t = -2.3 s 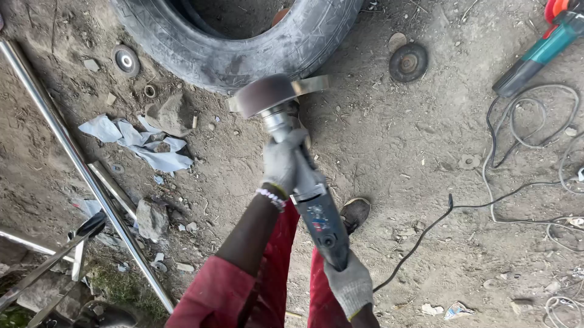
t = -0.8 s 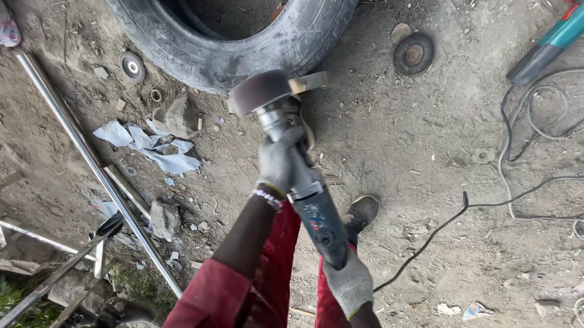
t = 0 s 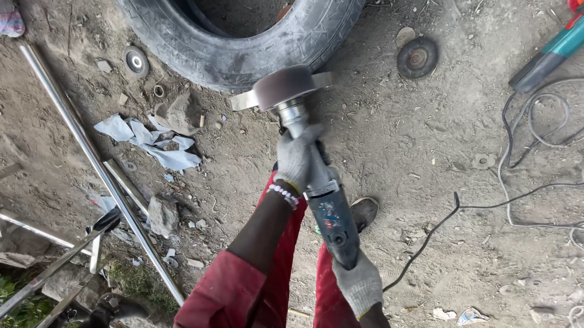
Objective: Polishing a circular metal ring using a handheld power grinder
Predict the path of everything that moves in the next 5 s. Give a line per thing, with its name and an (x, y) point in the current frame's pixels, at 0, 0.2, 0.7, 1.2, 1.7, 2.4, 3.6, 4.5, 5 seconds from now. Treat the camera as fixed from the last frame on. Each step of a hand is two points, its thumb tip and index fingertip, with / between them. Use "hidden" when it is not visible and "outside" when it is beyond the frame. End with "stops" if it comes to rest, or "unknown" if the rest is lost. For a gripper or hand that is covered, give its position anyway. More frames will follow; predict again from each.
grey power grinder with sanding drum: (320, 185) (308, 185) (360, 170) (330, 181) (328, 183) (346, 177) (339, 161) (286, 179) (298, 181)
left hand: (323, 128)/(316, 130) (299, 115)/(301, 135) (371, 106)/(361, 115) (334, 122)/(326, 129) (331, 126)/(323, 128) (348, 117)/(337, 121) (337, 105)/(327, 106) (273, 130)/(266, 131) (288, 127)/(281, 132)
right hand: (332, 260)/(341, 259) (324, 258)/(335, 254) (355, 244)/(357, 245) (340, 252)/(343, 252) (340, 257)/(346, 253) (353, 252)/(358, 251) (355, 236)/(364, 233) (319, 253)/(326, 249) (311, 251)/(325, 250)

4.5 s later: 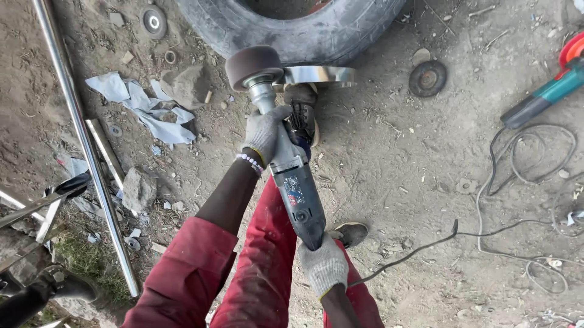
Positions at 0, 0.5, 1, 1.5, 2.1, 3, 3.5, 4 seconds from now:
grey power grinder with sanding drum: (288, 164) (299, 168) (288, 161) (302, 168) (320, 177) (345, 176) (350, 171) (319, 167)
left hand: (290, 109)/(281, 111) (304, 111)/(294, 115) (290, 105)/(281, 109) (306, 111)/(295, 114) (332, 119)/(321, 122) (365, 120)/(354, 119) (371, 115)/(358, 118) (334, 107)/(322, 109)
right hand: (305, 246)/(311, 244) (298, 242)/(311, 244) (300, 240)/(310, 242) (310, 247)/(312, 242) (320, 251)/(329, 246) (332, 249)/(338, 243) (340, 244)/(342, 247) (323, 251)/(329, 251)

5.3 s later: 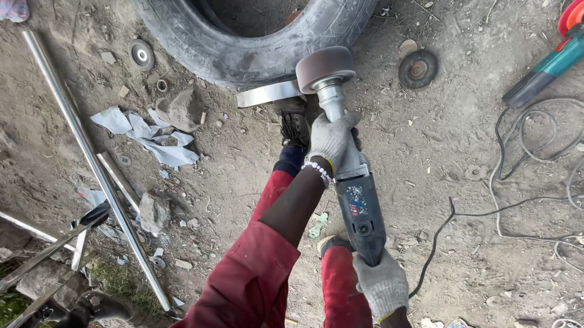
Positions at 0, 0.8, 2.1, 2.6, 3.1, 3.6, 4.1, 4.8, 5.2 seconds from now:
grey power grinder with sanding drum: (351, 171) (328, 176) (329, 183) (283, 182) (354, 175) (317, 181) (281, 183) (273, 184) (290, 218)
shiny metal ring: (287, 90) (287, 90) (287, 90) (287, 90) (287, 90) (287, 90) (287, 90) (252, 98) (266, 110)
left hand: (360, 113)/(352, 118) (334, 120)/(323, 122) (336, 123)/(326, 125) (272, 131)/(266, 135) (367, 118)/(359, 120) (322, 124)/(309, 127) (261, 137)/(253, 139) (238, 141)/(234, 146) (258, 179)/(247, 176)
right hand: (356, 254)/(360, 261) (337, 253)/(345, 253) (332, 257)/(341, 256) (314, 258)/(321, 254) (346, 250)/(352, 248) (328, 256)/(336, 247) (325, 256)/(326, 252) (304, 105)/(304, 85) (333, 97)/(333, 73)

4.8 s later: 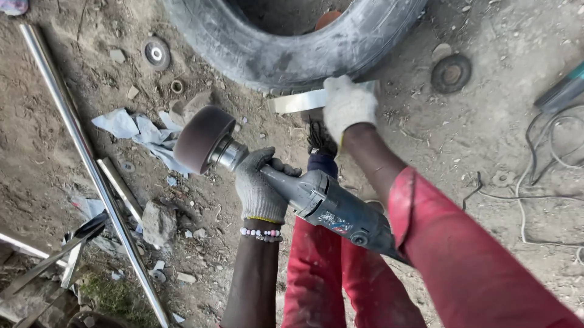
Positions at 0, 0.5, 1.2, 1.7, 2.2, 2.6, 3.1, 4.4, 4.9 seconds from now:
grey power grinder with sanding drum: (312, 194) (324, 229) (364, 186) (371, 181) (322, 183) (360, 191) (325, 188) (335, 226) (340, 226)
shiny metal ring: (318, 99) (331, 107) (415, 114) (415, 114) (415, 114) (415, 114) (415, 114) (335, 107) (356, 80)
left hand: (274, 147)/(268, 152) (290, 188)/(275, 185) (362, 121)/(354, 123) (386, 119)/(376, 124) (321, 127)/(311, 125) (369, 133)/(355, 136) (319, 134)/(312, 137) (288, 185)/(279, 189) (304, 181)/(296, 186)
right hand: (333, 109)/(334, 89) (365, 101)/(366, 76) (387, 279)/(399, 263) (370, 270)/(374, 275) (342, 269)/(353, 264) (364, 273)/(373, 274) (349, 269)/(356, 267) (355, 118)/(355, 106) (388, 131)/(394, 116)

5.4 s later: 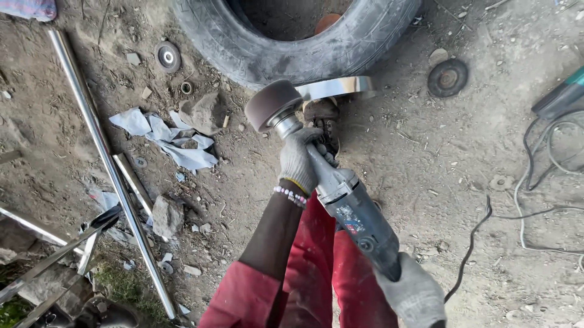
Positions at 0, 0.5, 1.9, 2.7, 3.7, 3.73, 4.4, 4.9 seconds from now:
grey power grinder with sanding drum: (338, 187) (320, 184) (354, 183) (367, 185) (306, 180) (305, 181) (319, 181) (372, 183)
left hand: (322, 133)/(313, 137) (307, 130)/(300, 135) (352, 113)/(340, 119) (367, 119)/(360, 126) (291, 132)/(287, 137) (291, 133)/(287, 138) (307, 127)/(300, 134) (376, 121)/(368, 125)
right hand: (373, 267)/(390, 270) (352, 266)/(363, 270) (370, 270)/(385, 273) (376, 271)/(387, 273) (343, 257)/(353, 262) (343, 257)/(353, 263) (350, 264)/(365, 268) (378, 273)/(384, 277)

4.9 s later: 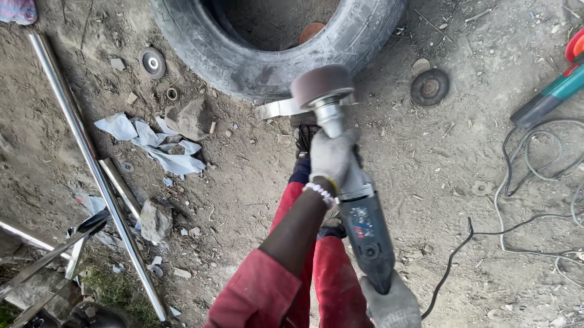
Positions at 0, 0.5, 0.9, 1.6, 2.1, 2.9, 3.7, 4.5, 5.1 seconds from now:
grey power grinder with sanding drum: (356, 191) (346, 194) (320, 190) (328, 187) (332, 189) (305, 184) (300, 219) (318, 205) (353, 179)
left hand: (359, 132)/(352, 136) (350, 135)/(341, 135) (315, 134)/(302, 135) (329, 132)/(318, 136) (330, 132)/(322, 136) (296, 133)/(289, 139) (268, 183)/(266, 190) (294, 157)/(287, 159) (359, 123)/(351, 128)
right hand: (362, 278)/(368, 281) (357, 279)/(366, 280) (341, 273)/(351, 275) (345, 273)/(353, 272) (347, 273)/(356, 274) (337, 262)/(349, 265) (325, 106)/(321, 103) (375, 270)/(374, 261) (351, 284)/(360, 290)

